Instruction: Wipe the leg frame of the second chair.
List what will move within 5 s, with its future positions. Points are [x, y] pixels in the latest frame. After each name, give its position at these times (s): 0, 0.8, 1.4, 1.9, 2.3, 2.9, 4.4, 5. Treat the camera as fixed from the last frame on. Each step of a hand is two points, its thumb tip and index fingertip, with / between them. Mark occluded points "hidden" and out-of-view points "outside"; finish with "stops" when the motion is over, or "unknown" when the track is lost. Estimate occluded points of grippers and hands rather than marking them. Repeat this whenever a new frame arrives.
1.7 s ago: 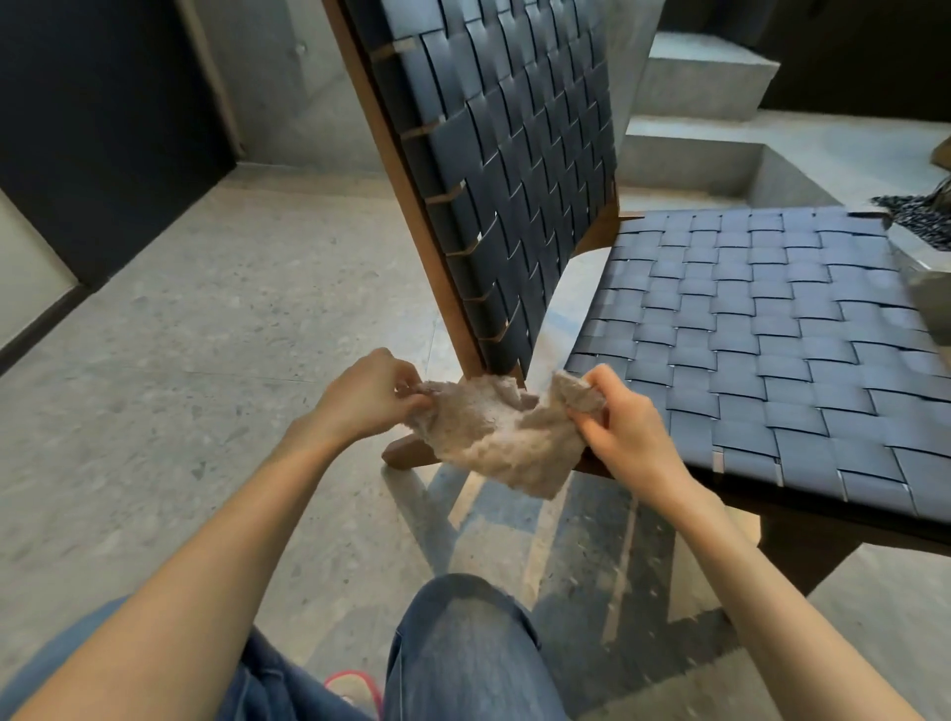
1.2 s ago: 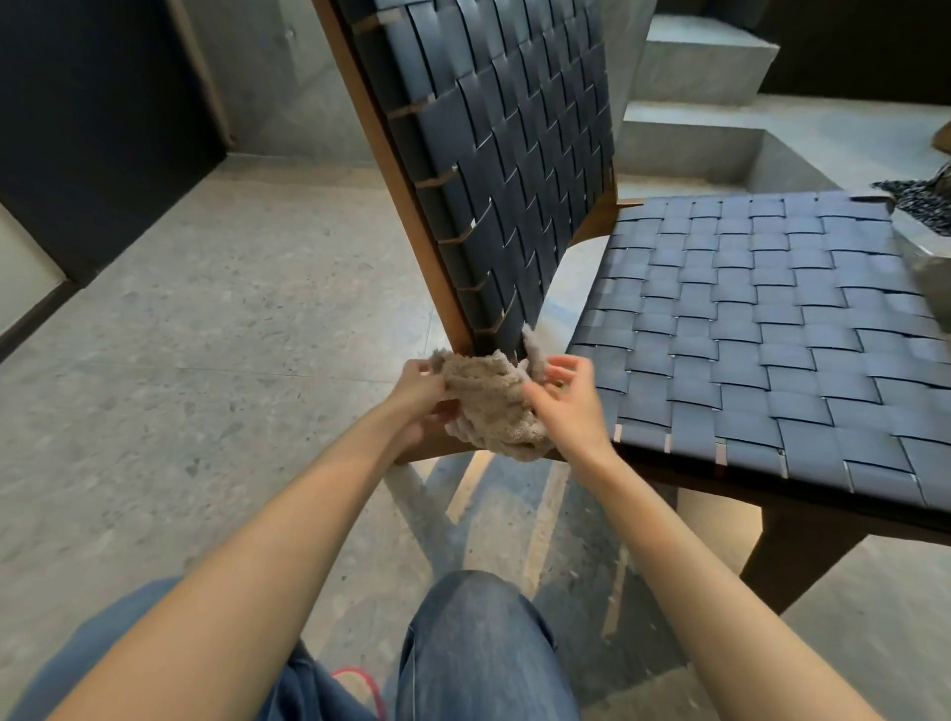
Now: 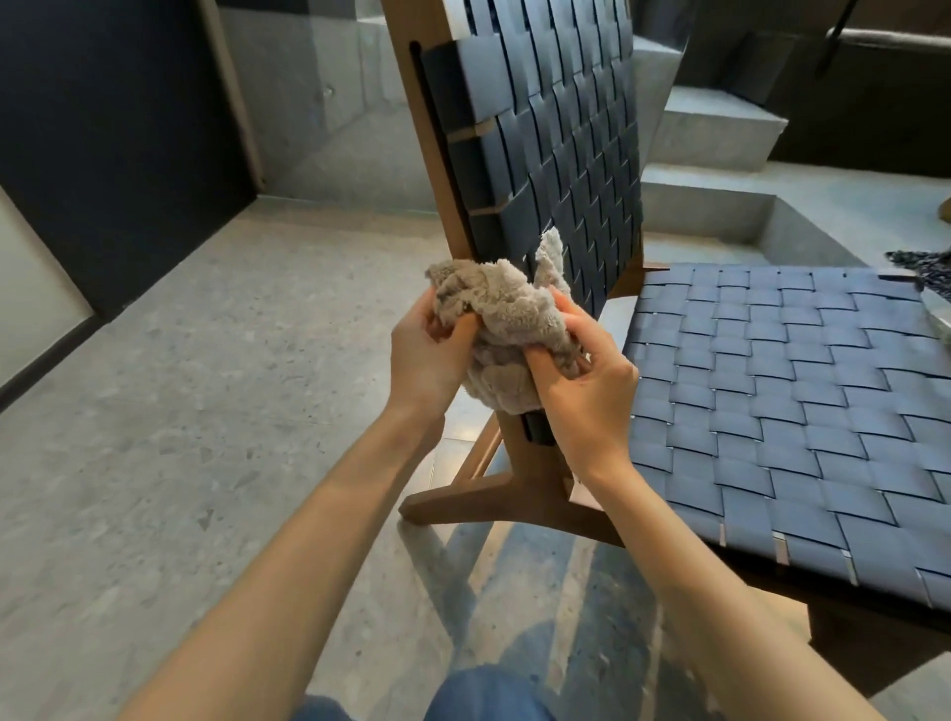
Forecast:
beige fluffy cleaning cloth: [505, 324] outside [480, 233] [525, 424] [540, 489] [506, 542] [495, 504] [426, 521]
left hand: [471, 305]/[472, 279] outside [459, 237]/[463, 218] [516, 428]/[517, 396] [533, 481]/[529, 455] [489, 499]/[482, 479] [506, 496]/[516, 491] [433, 514]/[451, 501]
right hand: [527, 341]/[538, 304] outside [505, 254]/[507, 211] [554, 449]/[555, 421] [559, 504]/[571, 492] [512, 550]/[533, 552] [517, 510]/[544, 504] [439, 523]/[460, 512]

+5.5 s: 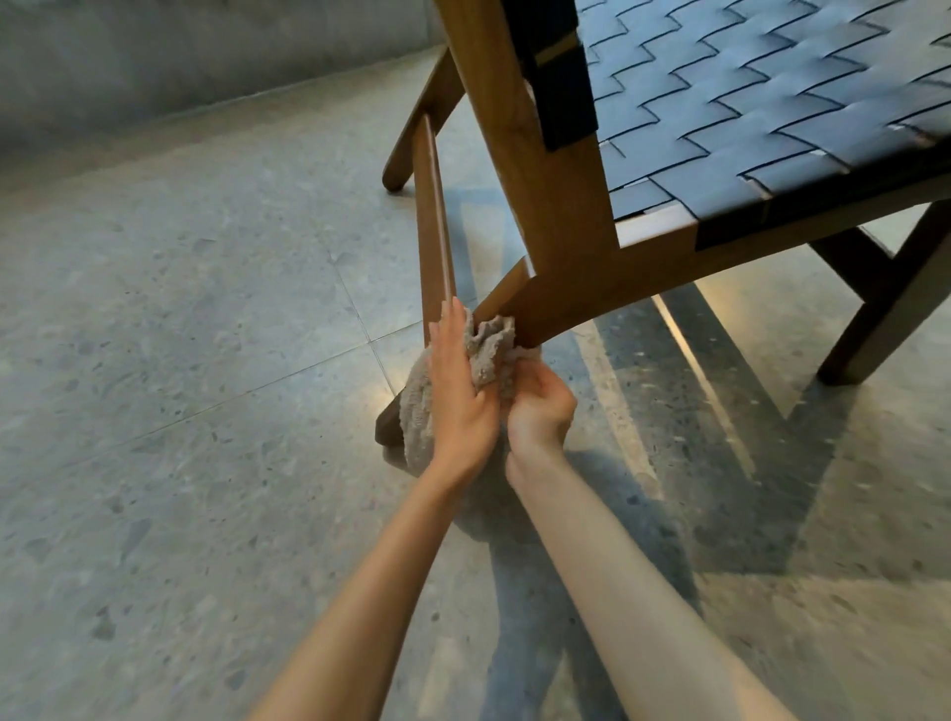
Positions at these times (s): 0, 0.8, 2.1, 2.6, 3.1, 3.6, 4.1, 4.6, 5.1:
beige fluffy cleaning cloth: [478, 361] [669, 254] [934, 206] outside outside outside outside outside outside
left hand: [496, 350]/[455, 300] [610, 237]/[621, 210] [883, 185]/[919, 117] outside outside outside outside [907, 262]/[891, 272] outside/[915, 200]
right hand: [525, 361]/[506, 351] [686, 249]/[709, 149] [926, 189]/[943, 141] outside outside outside outside outside outside

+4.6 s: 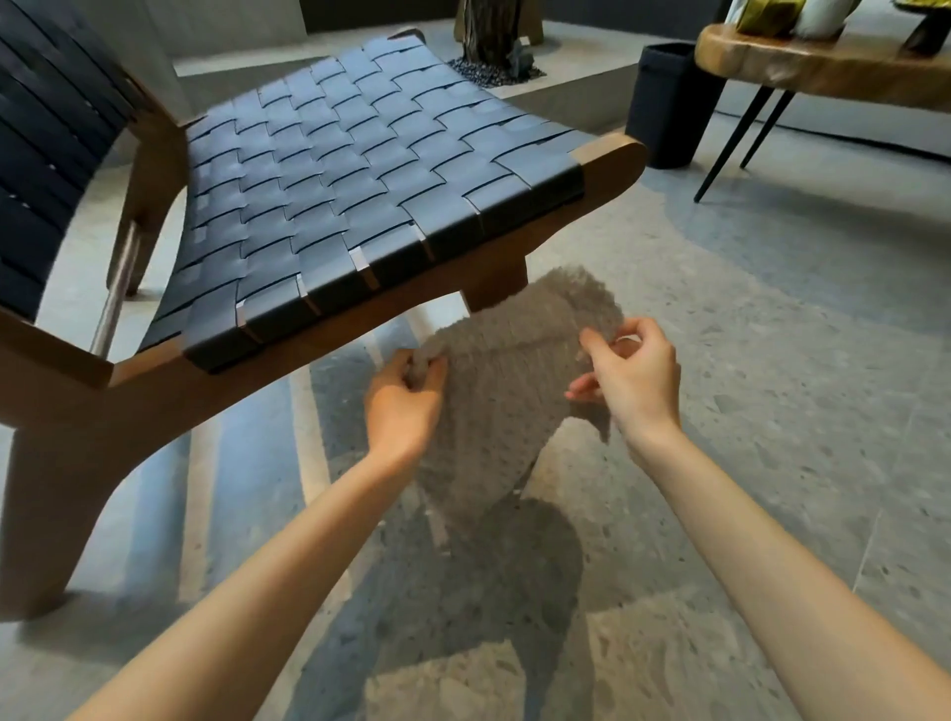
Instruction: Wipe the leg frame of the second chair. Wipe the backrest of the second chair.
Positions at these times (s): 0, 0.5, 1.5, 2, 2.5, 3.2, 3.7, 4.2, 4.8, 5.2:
beige fluffy cleaning cloth: [502, 389] [513, 340] [524, 390] [526, 396] [507, 341] [494, 290] hidden hidden hidden hidden
left hand: [441, 348]/[439, 357] [489, 303]/[457, 290] [529, 379]/[508, 369] [514, 373]/[508, 363] [473, 309]/[474, 294] [493, 376]/[454, 277] unknown
right hand: [589, 330]/[605, 332] [536, 266]/[539, 262] [531, 365]/[520, 354] [540, 375]/[532, 388] [523, 299]/[529, 282] [506, 256]/[499, 194] unknown

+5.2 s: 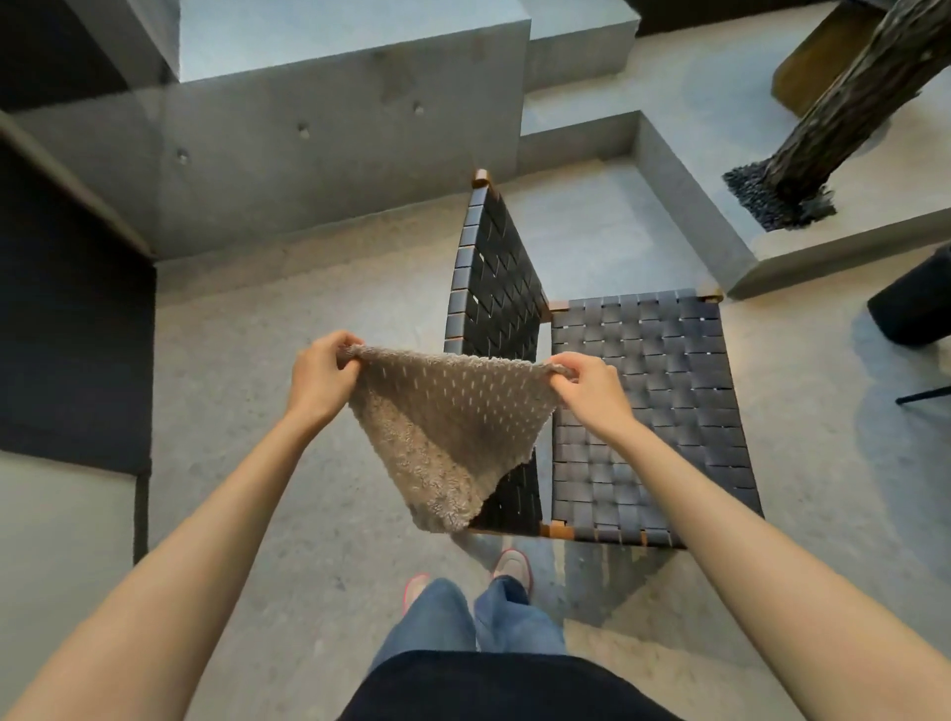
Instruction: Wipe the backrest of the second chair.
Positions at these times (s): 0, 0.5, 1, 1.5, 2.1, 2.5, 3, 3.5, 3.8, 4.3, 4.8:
beige fluffy cleaning cloth: [450, 424] [461, 333] [453, 449] [458, 434] [459, 438] [504, 413] [513, 429] [549, 430] [483, 454] [488, 428] [493, 428]
left hand: [351, 360]/[361, 351] [364, 294]/[369, 286] [392, 402]/[391, 401] [429, 375]/[427, 351] [446, 403]/[449, 397] [483, 344]/[497, 319] [488, 419]/[501, 390] [472, 395]/[471, 357] [467, 403]/[461, 370] [456, 421]/[449, 391] [467, 424]/[455, 390]
right hand: [554, 371]/[534, 366] [576, 328]/[568, 333] [538, 461]/[534, 471] [508, 422]/[527, 404] [460, 416]/[474, 411] [510, 393]/[514, 380] [517, 410]/[533, 409] [562, 404]/[598, 404] [490, 422]/[487, 421] [466, 422]/[477, 395] [480, 432]/[484, 405]

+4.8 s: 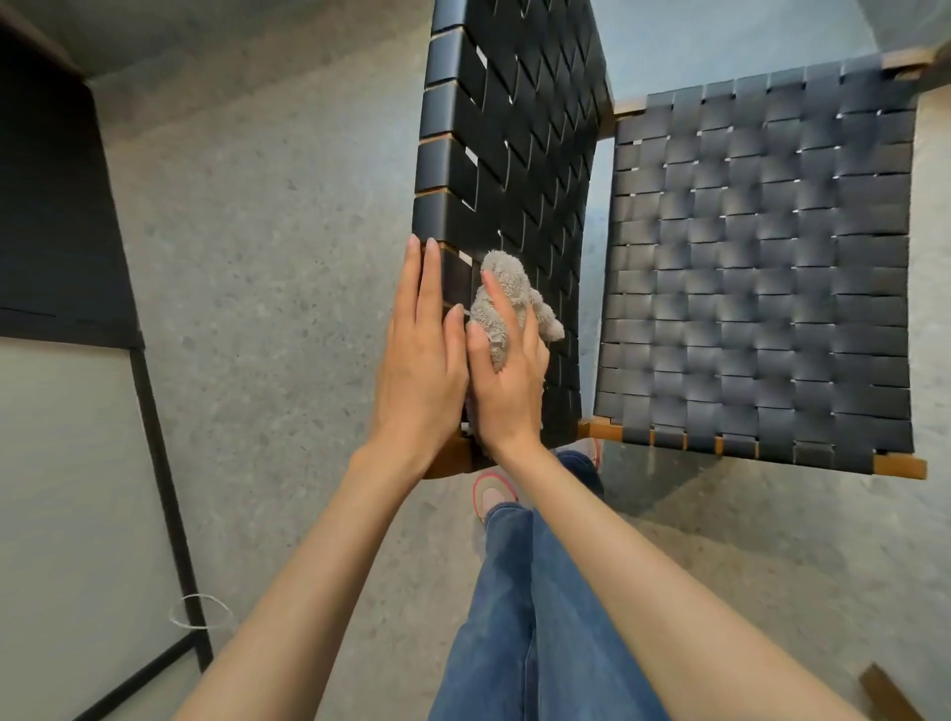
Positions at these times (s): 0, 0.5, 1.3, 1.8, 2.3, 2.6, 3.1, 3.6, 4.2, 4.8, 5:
beige fluffy cleaning cloth: [508, 309] [536, 352] [521, 335] [574, 373] [547, 356] [496, 271] [545, 295] [524, 271] [575, 325] [572, 306] [577, 334]
left hand: [456, 305]/[433, 240] [465, 311]/[431, 239] [465, 313]/[435, 238] [469, 314]/[440, 239] [464, 309]/[439, 238] [443, 295]/[433, 240] [447, 235]/[435, 182] [457, 244]/[437, 182] stops
right hand: [480, 319]/[491, 269] [518, 359]/[531, 313] [495, 350]/[532, 299] [558, 362]/[580, 346] [531, 363]/[540, 319] [471, 288]/[469, 232] [542, 300]/[555, 284] [523, 290]/[541, 241] [576, 320]/[586, 316] [572, 299]/[578, 296] [575, 337]/[583, 335]

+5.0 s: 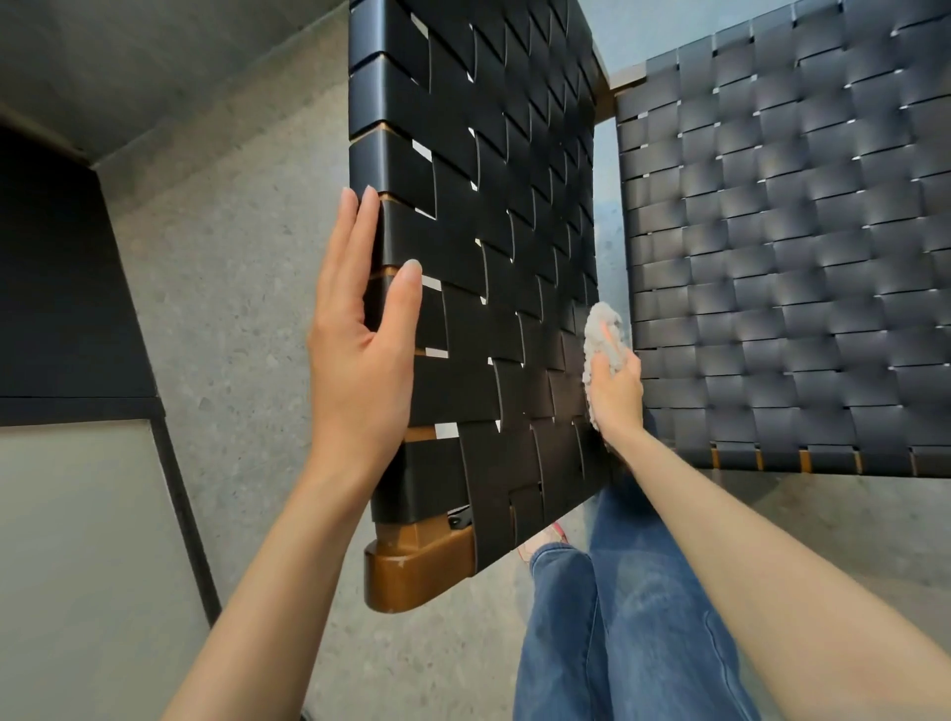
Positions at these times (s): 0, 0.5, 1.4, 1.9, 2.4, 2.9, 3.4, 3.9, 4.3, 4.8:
beige fluffy cleaning cloth: [603, 345] [549, 385] [561, 382] [429, 158] [545, 207] [481, 97] [588, 268] outside [561, 156] [543, 113]
left hand: [413, 261]/[367, 186] [409, 262]/[363, 187] [377, 248]/[364, 188] [360, 245]/[345, 184] [416, 70]/outside [401, 56]/outside [403, 62]/outside outside outside outside
right hand: [601, 350]/[611, 346] [535, 408]/[563, 355] [564, 390]/[586, 358] [410, 161]/[427, 112] [531, 205]/[562, 189] [460, 118]/[461, 57] [595, 245]/[601, 257] outside [560, 150]/[564, 124] [535, 119]/[542, 76]

